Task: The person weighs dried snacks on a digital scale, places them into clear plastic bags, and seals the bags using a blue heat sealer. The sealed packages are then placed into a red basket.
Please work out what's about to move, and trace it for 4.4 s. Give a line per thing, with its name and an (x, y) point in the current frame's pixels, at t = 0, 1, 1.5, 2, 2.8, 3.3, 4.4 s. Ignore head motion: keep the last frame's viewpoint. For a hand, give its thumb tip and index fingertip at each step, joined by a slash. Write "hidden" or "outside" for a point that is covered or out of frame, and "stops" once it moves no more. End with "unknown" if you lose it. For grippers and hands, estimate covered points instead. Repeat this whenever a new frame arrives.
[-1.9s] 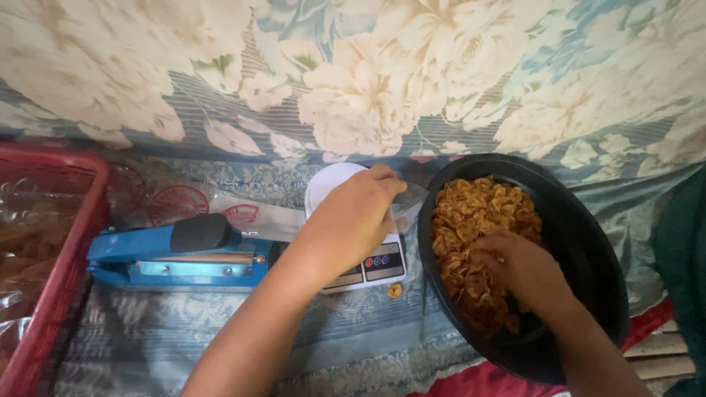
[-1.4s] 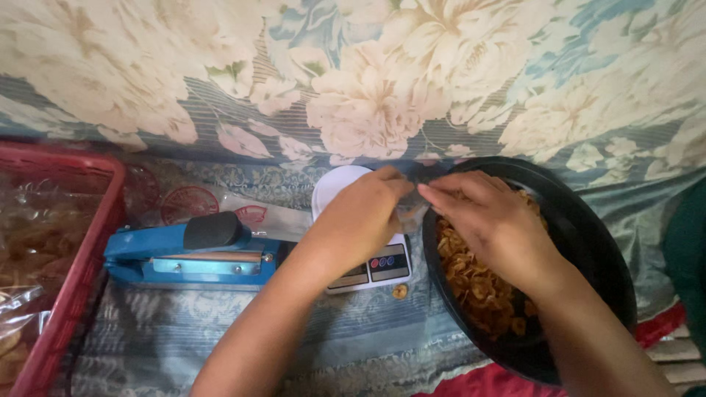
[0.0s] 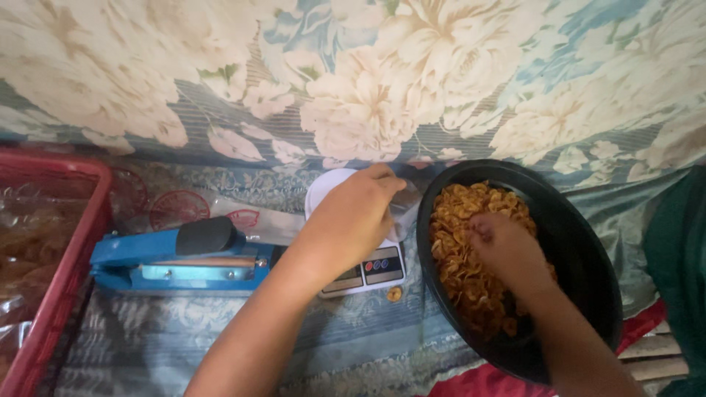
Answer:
small clear plastic bag: (405, 204) (408, 208) (416, 216) (400, 209) (418, 216) (409, 209) (396, 204)
left hand: (384, 215)/(403, 188) (387, 217)/(405, 192) (394, 227)/(415, 209) (381, 212)/(397, 189) (398, 226)/(418, 198) (391, 216)/(411, 190) (378, 206)/(397, 180)
right hand: (471, 233)/(477, 224) (465, 253)/(466, 234) (472, 212)/(468, 197) (464, 226)/(468, 207) (485, 204)/(485, 192) (475, 223)/(481, 213) (462, 208)/(457, 195)

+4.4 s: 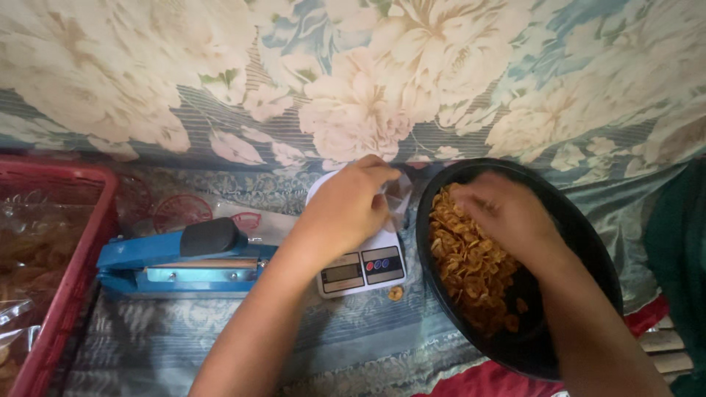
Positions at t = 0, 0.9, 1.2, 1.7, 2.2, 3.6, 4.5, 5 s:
small clear plastic bag: (396, 198) (404, 207) (397, 205) (400, 201) (401, 201) (406, 203) (409, 197) (415, 200)
left hand: (378, 201)/(397, 176) (392, 206)/(403, 191) (390, 203)/(408, 186) (386, 202)/(402, 180) (386, 206)/(404, 183) (390, 206)/(409, 186) (396, 202)/(410, 178) (398, 203)/(415, 184)
right hand: (460, 204)/(456, 192) (421, 195)/(405, 182) (412, 194)/(400, 181) (462, 199)/(458, 190) (494, 223)/(487, 209) (468, 193)/(474, 183) (477, 294)/(502, 251) (512, 222)/(504, 209)

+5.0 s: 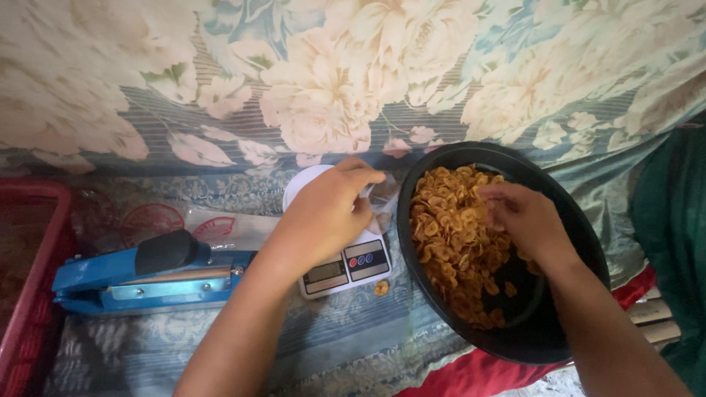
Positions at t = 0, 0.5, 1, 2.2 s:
right hand: (491, 207)/(483, 195) (472, 223)/(464, 210) (461, 214)/(462, 208) (469, 228)/(467, 219)

